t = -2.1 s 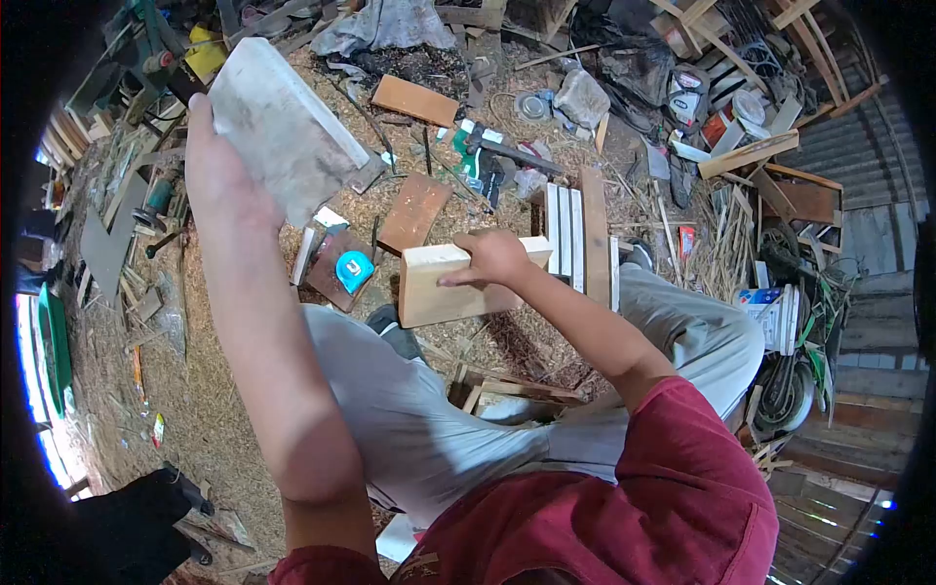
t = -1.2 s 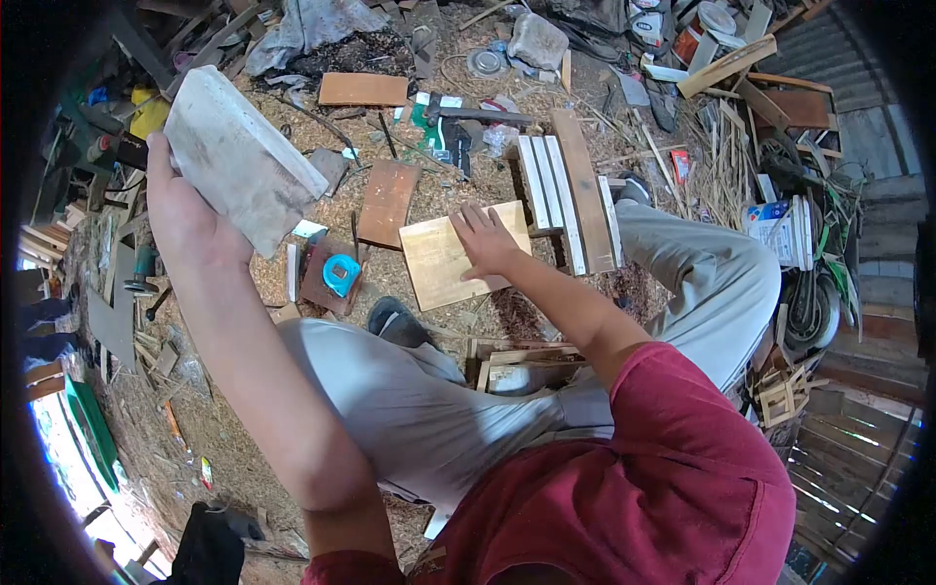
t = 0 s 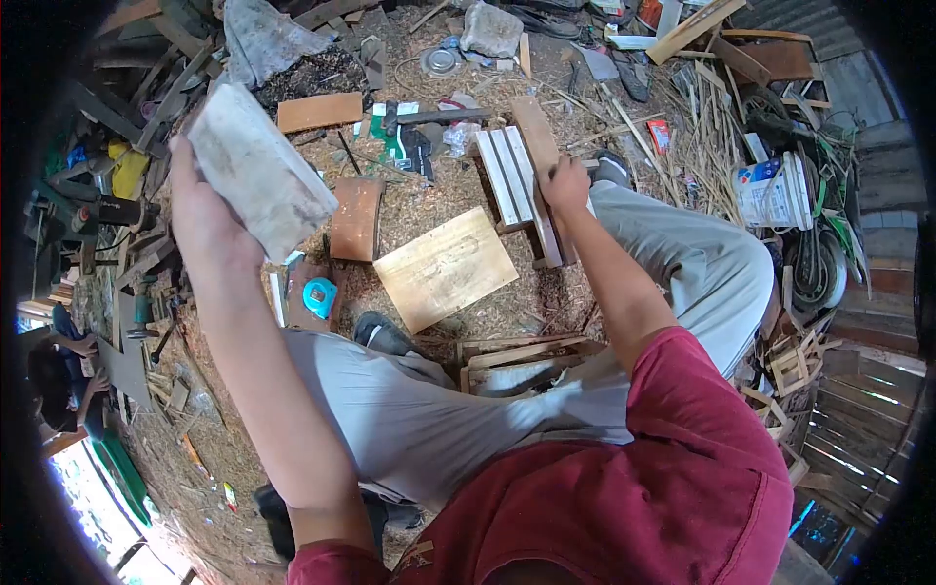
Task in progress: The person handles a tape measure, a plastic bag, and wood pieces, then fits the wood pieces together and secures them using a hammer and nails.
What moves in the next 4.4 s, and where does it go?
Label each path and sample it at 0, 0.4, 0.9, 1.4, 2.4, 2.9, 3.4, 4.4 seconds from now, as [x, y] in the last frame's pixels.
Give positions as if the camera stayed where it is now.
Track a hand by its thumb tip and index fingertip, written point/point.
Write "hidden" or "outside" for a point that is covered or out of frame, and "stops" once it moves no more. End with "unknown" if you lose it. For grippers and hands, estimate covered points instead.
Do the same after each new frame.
small whitish wood block: [259, 168] [402, 156] [433, 157] [372, 162] [315, 184] [338, 180] [373, 161] [346, 184]
slatted wooden assembly with brown plank: [532, 183] [533, 182] [534, 185] [526, 191] [463, 300] [469, 294] [481, 298] [487, 273]
left hand: [181, 142]/[221, 117] [343, 82]/[387, 87] [377, 97]/[419, 101] [281, 114]/[346, 94] [220, 161]/[274, 118] [249, 140]/[309, 110] [276, 112]/[339, 92] [250, 144]/[310, 118]
right hand: [540, 169]/[560, 160] [531, 164]/[556, 152] [541, 139]/[560, 152] [543, 140]/[561, 154] [434, 278]/[463, 268] [440, 268]/[464, 262] [443, 276]/[467, 265] [480, 227]/[490, 223]

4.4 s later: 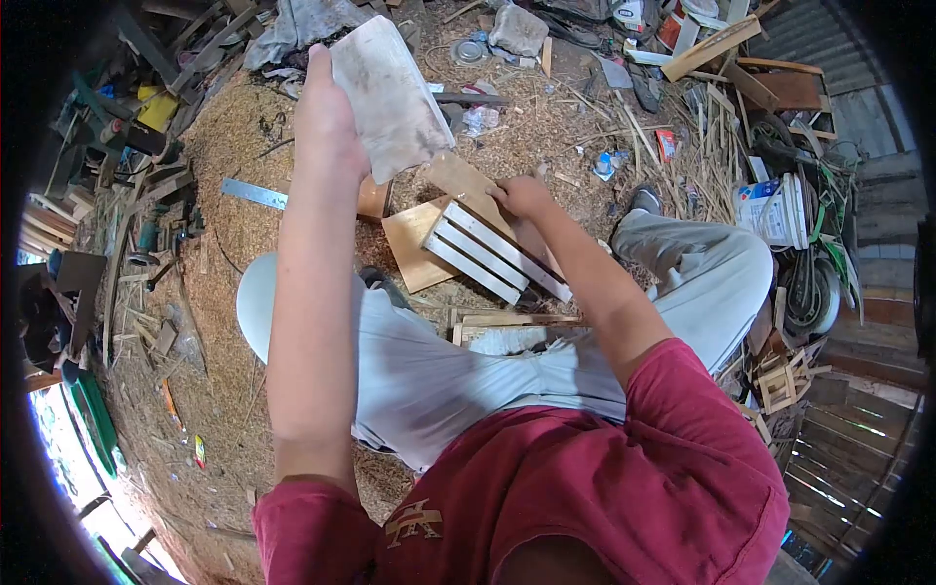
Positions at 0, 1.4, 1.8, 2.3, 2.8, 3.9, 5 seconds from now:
small whitish wood block: [389, 99] [353, 108] [350, 124] [358, 158] [274, 295] [463, 104] [517, 59]
slatted wooden assembly with brown plank: [490, 238] [476, 221] [459, 221] [502, 246] [573, 232] [553, 205] [569, 206]
left hand: [321, 49]/[371, 45] [278, 67]/[332, 60] [285, 87]/[334, 77] [251, 74]/[327, 61] [118, 246]/[194, 165] [444, 23]/[470, 50] outside/[504, 9]
right hand: [488, 193]/[498, 193] [409, 189]/[422, 185] [449, 153]/[460, 142] [543, 185]/[551, 198] [625, 187]/[624, 203] [587, 204]/[590, 214] [560, 83]/[536, 77]

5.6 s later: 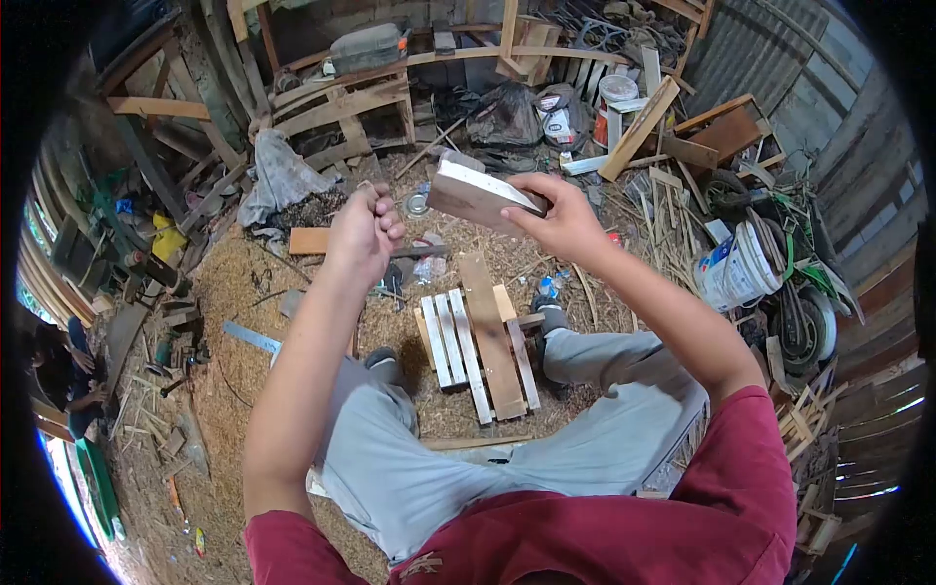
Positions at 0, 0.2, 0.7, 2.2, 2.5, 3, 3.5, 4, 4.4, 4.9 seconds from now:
small whitish wood block: [483, 197] [493, 197] [508, 201] [499, 216] [501, 219] [483, 222] [490, 222] [495, 232] [499, 242] [506, 202]
left hand: [379, 196]/[385, 189] [403, 213]/[405, 201] [448, 179]/[455, 204] [435, 230]/[442, 202] [444, 227]/[441, 199] [423, 191]/[430, 227] [422, 202]/[429, 253] [427, 200]/[425, 265] [439, 202]/[438, 256] [453, 184]/[464, 217]
right hand: [507, 214]/[510, 190] [523, 195]/[515, 189] [551, 183]/[526, 178] [548, 226]/[550, 200] [549, 222]/[552, 196] [534, 243]/[529, 207] [539, 231]/[538, 210] [545, 210]/[538, 224] [543, 206]/[529, 235] [536, 212]/[523, 184]

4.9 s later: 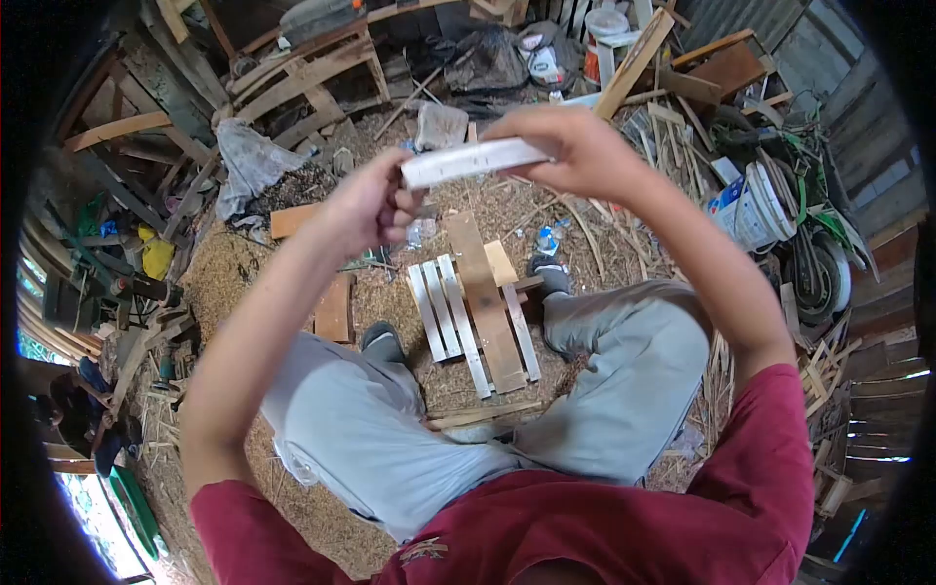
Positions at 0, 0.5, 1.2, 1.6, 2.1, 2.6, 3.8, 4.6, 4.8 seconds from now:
small whitish wood block: [477, 161] [519, 226] [474, 262] [476, 272] [472, 278] [478, 275] [471, 233] stops
wide yellowish wooden board: [499, 265] [499, 265] [499, 265] [499, 265] [499, 265] [499, 265] [458, 277] [460, 259] [458, 251]
slatted wooden assembly with brown plank: [475, 310] [475, 310] [470, 283] [475, 273] [479, 268] [481, 255] [474, 214] stops
left hand: [409, 150]/[426, 187] [424, 199]/[430, 198] [450, 209]/[450, 222] [462, 213]/[456, 221] [463, 218]/[457, 226] [463, 219]/[456, 227] [395, 265]/[404, 284] [415, 277]/[414, 291] [413, 264]/[410, 286]
right hand: [511, 172]/[490, 139] [527, 210]/[520, 197] [494, 230]/[487, 219] [498, 241]/[490, 229] [493, 252]/[485, 240] [498, 252]/[490, 228] [522, 248]/[509, 265] [506, 193]/[494, 210] [519, 213]/[519, 228]

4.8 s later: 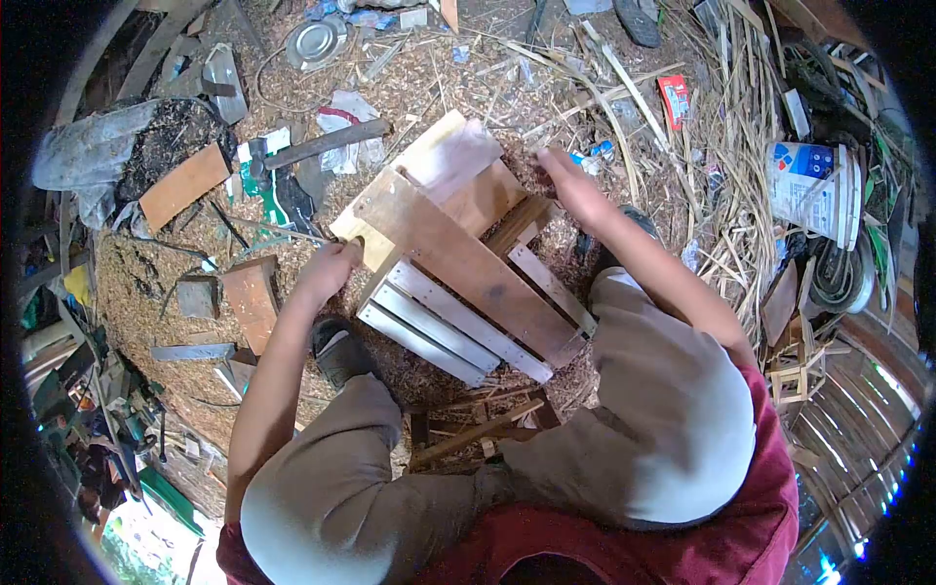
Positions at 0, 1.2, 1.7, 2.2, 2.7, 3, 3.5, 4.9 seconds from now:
small whitish wood block: [452, 161] [452, 161] [452, 161] [452, 161] [452, 161] [452, 161] [452, 161] [427, 167]
slatted wooden assembly with brown plank: [471, 281] [593, 229] [606, 210] [648, 256] [652, 402] [636, 505] [593, 210] [569, 182]
left hand: [354, 238]/[356, 263] [400, 166]/[385, 195] [446, 174]/[429, 203] [400, 190]/[395, 197] [178, 374]/[174, 341] [175, 321]/[191, 319] [421, 218]/[391, 185] [424, 209]/[417, 211]
right hand: [542, 148]/[534, 159] [588, 135]/[602, 157] [587, 124]/[598, 131] [539, 237]/[541, 150] [718, 289]/[740, 224] [705, 350]/[731, 260] [506, 217]/[500, 134] [506, 239]/[521, 178]

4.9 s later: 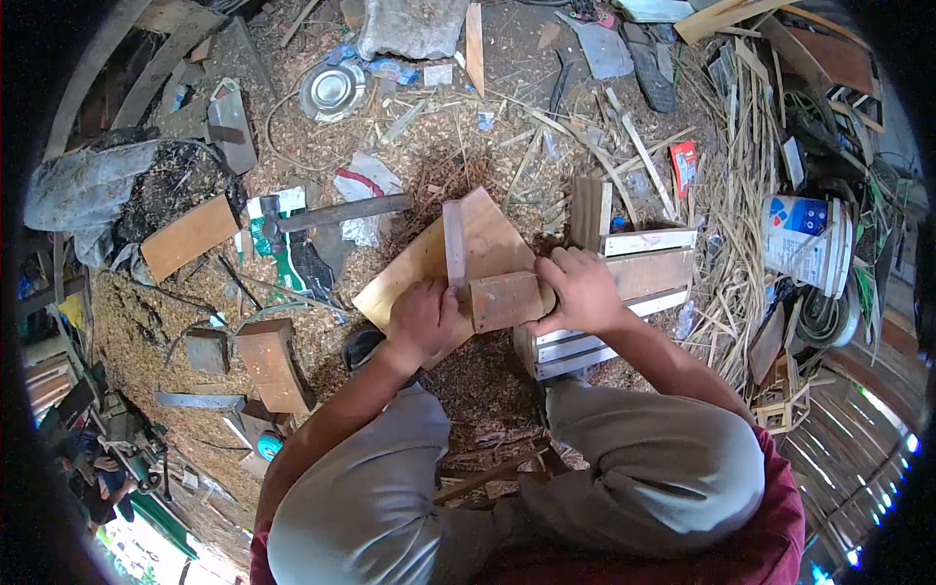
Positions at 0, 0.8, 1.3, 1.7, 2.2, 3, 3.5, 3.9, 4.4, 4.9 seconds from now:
small whitish wood block: [455, 252] [461, 245] [452, 241] [462, 263] [464, 265] [468, 265] [455, 258] [425, 244] stops
wide yellowish wooden board: [436, 266] [436, 266] [436, 266] [436, 266] [436, 266] [436, 266] [436, 266] [444, 291] [435, 299] [435, 299]
slatted wooden assembly with brown plank: [600, 292] [603, 312] [595, 327] [577, 337] [576, 334] [578, 338] [574, 334] [568, 334] [553, 328] [553, 328]
left hand: [451, 293]/[442, 291] [470, 295]/[459, 213] [477, 289]/[445, 216] [468, 307]/[447, 245] [469, 299]/[452, 252] [462, 300]/[450, 250] [458, 299]/[441, 261] [382, 341]/[357, 316] [259, 431]/[257, 424] [239, 469]/[244, 462]
right hand: [531, 330]/[548, 271] [542, 325]/[572, 277] [536, 339]/[564, 293] [516, 360]/[534, 303] [514, 355]/[534, 304] [516, 356]/[535, 302] [515, 357]/[538, 306] [513, 347]/[528, 298] [501, 458]/[488, 393] [329, 452]/[314, 433]

